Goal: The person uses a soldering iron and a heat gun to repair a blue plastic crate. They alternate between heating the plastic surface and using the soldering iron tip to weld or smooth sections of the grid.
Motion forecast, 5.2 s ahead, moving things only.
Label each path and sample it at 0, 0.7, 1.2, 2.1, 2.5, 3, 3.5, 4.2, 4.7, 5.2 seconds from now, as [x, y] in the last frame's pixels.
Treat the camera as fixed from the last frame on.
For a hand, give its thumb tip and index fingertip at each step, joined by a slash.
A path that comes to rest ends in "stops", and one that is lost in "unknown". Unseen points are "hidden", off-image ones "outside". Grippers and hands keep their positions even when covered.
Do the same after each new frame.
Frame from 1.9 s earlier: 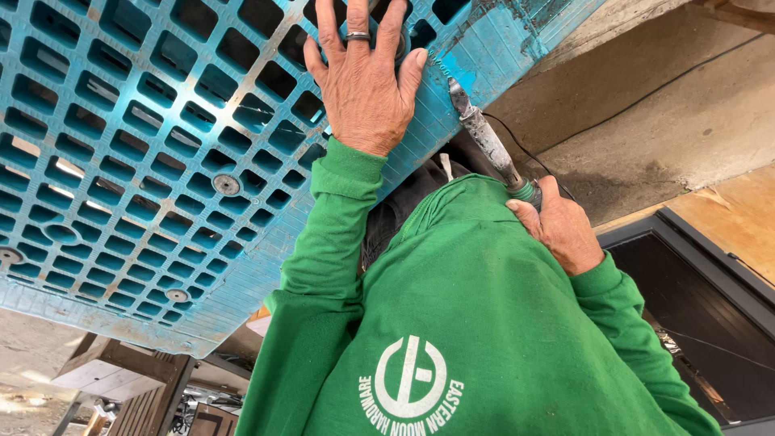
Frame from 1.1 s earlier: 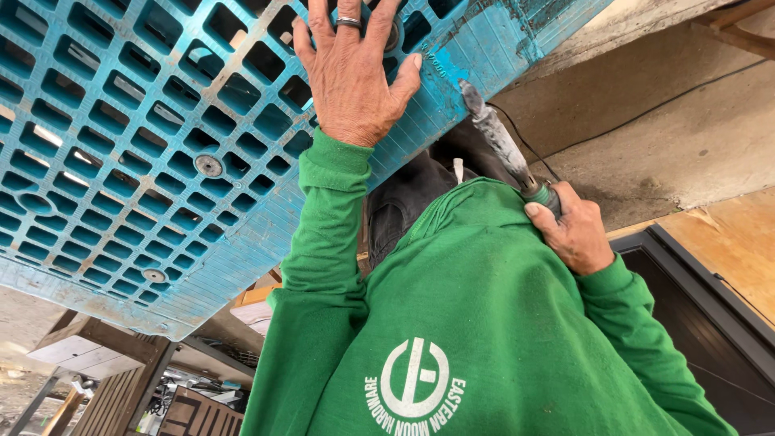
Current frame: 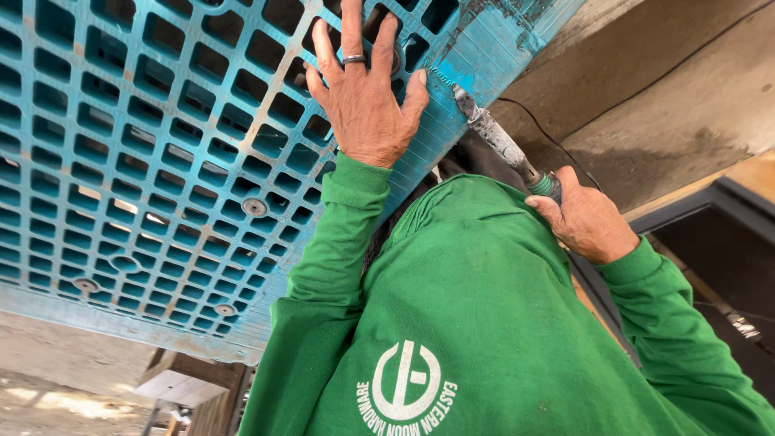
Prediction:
green-handled soldering iron: [519, 163] [510, 184] [505, 177] [553, 137] [564, 124] [586, 131] [576, 133] [571, 141] [567, 142] [558, 145]
left hand: [422, 75]/[391, 20] [420, 75]/[380, 15] [424, 74]/[385, 14] [481, 147]/[429, 91] [467, 128]/[436, 93] [468, 127]/[455, 84] [472, 125]/[450, 82] [475, 124]/[447, 81] [475, 124]/[446, 78] [427, 86]/[410, 58]
right hand: [532, 200]/[561, 186] [514, 220]/[530, 214] [510, 212]/[526, 207] [575, 175]/[605, 153] [590, 160]/[613, 139] [614, 168]/[626, 153] [602, 171]/[619, 157] [601, 182]/[615, 171] [590, 182]/[609, 166] [579, 182]/[598, 165]

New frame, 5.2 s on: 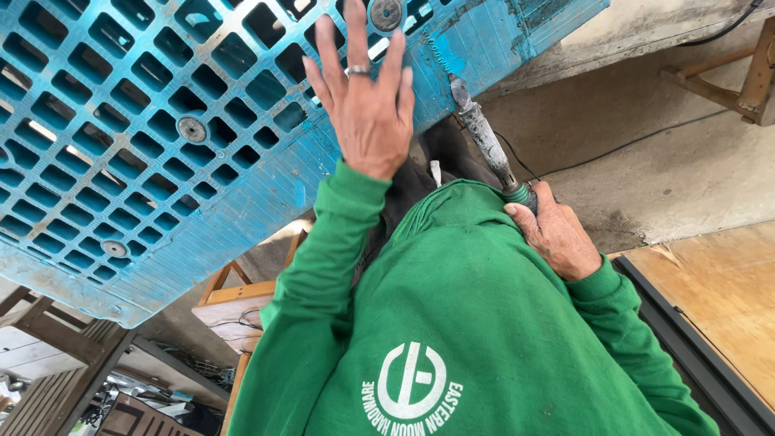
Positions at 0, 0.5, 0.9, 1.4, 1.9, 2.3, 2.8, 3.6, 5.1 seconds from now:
green-handled soldering iron: [501, 170] [500, 168] [505, 176] [503, 174] [507, 177] [514, 176] [523, 178] [518, 177] [527, 165]
left hand: [407, 76]/[399, 42] [415, 26]/outside [422, 22]/outside [422, 24]/outside [422, 26]/outside [423, 27]/outside [411, 20]/outside [429, 20]/outside [439, 130]/[433, 104]
right hand: [512, 205]/[528, 196] [510, 204]/[522, 198] [514, 214]/[523, 212] [510, 209]/[528, 205] [516, 207]/[532, 203] [524, 206]/[540, 196] [536, 216]/[547, 207] [528, 213]/[541, 210] [545, 198]/[559, 189]

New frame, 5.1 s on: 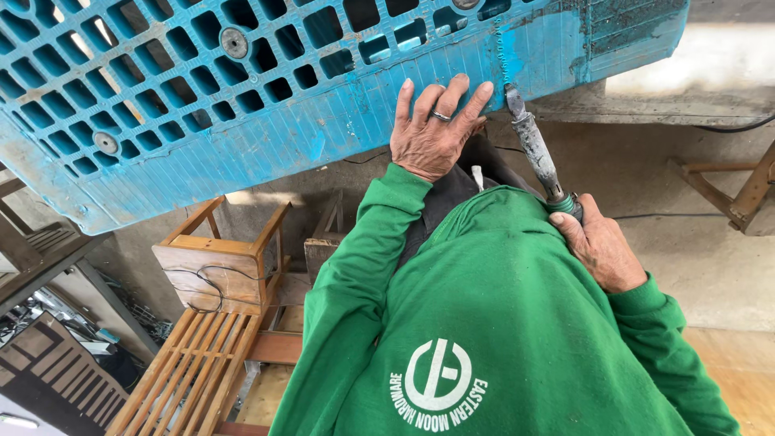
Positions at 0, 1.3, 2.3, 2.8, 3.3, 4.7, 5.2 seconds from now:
green-handled soldering iron: [549, 179] [674, 200] outside outside [757, 157] [597, 76] [600, 78]
red heat gun: hidden hidden outside outside [600, 144] [482, 187] [470, 178]
left hand: [480, 117]/[488, 85] [657, 142]/[656, 135] outside outside [552, 236]/[566, 161] [492, 262]/[488, 249] [478, 251]/[477, 238]
right hand: [556, 213]/[570, 212] [622, 243]/[631, 224] outside outside [678, 196]/[682, 172] [594, 128]/[583, 113] [599, 130]/[597, 113]

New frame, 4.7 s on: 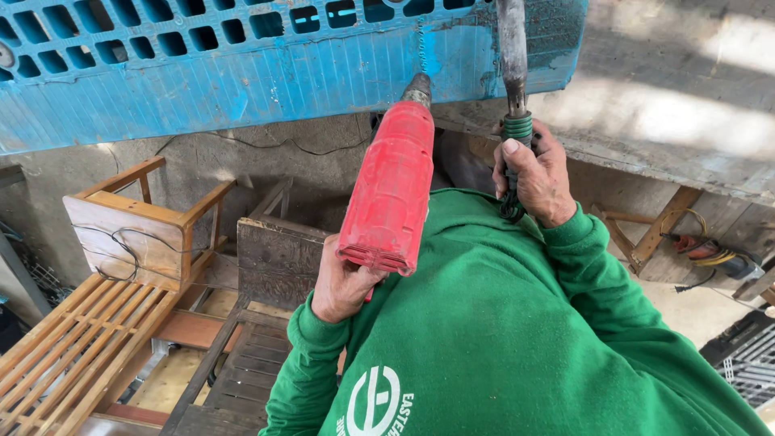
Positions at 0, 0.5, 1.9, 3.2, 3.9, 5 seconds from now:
green-handled soldering iron: [516, 94] [520, 99] [488, 59] stops
red heat gun: [394, 182] [380, 167] [373, 164] [373, 134] [371, 138] [369, 144]
left hand: [391, 262]/[392, 252] [375, 246]/[381, 236] [378, 242]/[389, 233] [377, 213]/[394, 202] [379, 217]/[395, 210] [377, 222]/[393, 212]
right hand: [508, 143]/[502, 130] [513, 149]/[515, 135] [473, 109]/[486, 86] [476, 109]/[488, 94] stops

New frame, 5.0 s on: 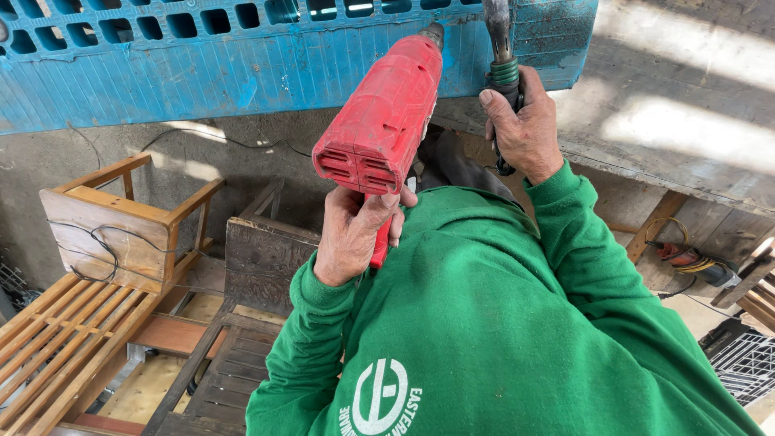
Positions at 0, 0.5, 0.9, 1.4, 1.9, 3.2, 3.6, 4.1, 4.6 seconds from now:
green-handled soldering iron: [500, 41] [496, 43] [496, 44] [497, 46] [498, 43] [508, 88] [521, 144] [514, 160] [516, 139]
red heat gun: [383, 114] [381, 111] [381, 111] [375, 116] [370, 135] [381, 134] [398, 126] [397, 116] [393, 113]
left hand: [388, 192]/[402, 187] [389, 189]/[403, 186] [388, 189]/[403, 188] [380, 193]/[395, 195] [377, 208]/[392, 219] [381, 205]/[393, 213] [390, 198]/[397, 209] [388, 192]/[395, 198] [386, 188]/[391, 189]
right hand: [483, 93]/[495, 80] [481, 96]/[493, 83] [480, 98]/[492, 81] [482, 98]/[493, 82] [482, 95]/[494, 81] [504, 138]/[520, 113] [518, 191]/[525, 166] [514, 210]/[533, 175] [531, 188]/[542, 145]

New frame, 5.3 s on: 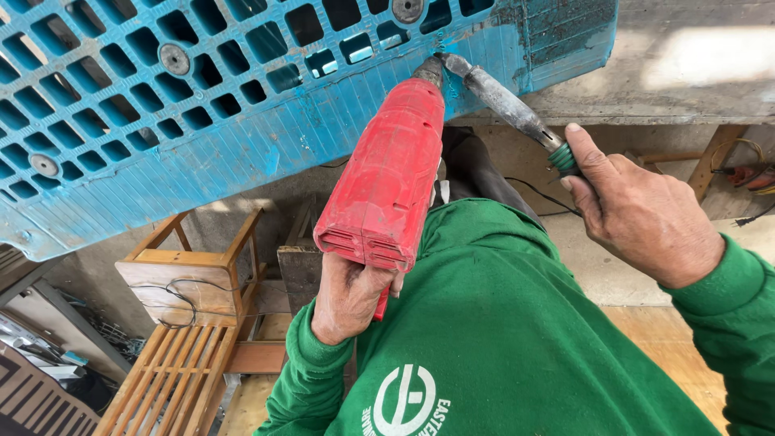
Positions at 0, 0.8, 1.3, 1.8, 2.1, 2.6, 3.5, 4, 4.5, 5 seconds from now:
green-handled soldering iron: [536, 131] [527, 120] [541, 109] [536, 103] [544, 95] [538, 96] [533, 94] [530, 137] [525, 152] [526, 163]
right hand: [571, 188]/[574, 123] [562, 177]/[566, 112] [587, 165]/[585, 101] [573, 158]/[574, 87] [589, 144]/[584, 79] [580, 149]/[578, 82] [572, 149]/[573, 79] [548, 204]/[559, 140] [540, 216]/[554, 152] [531, 228]/[555, 167]

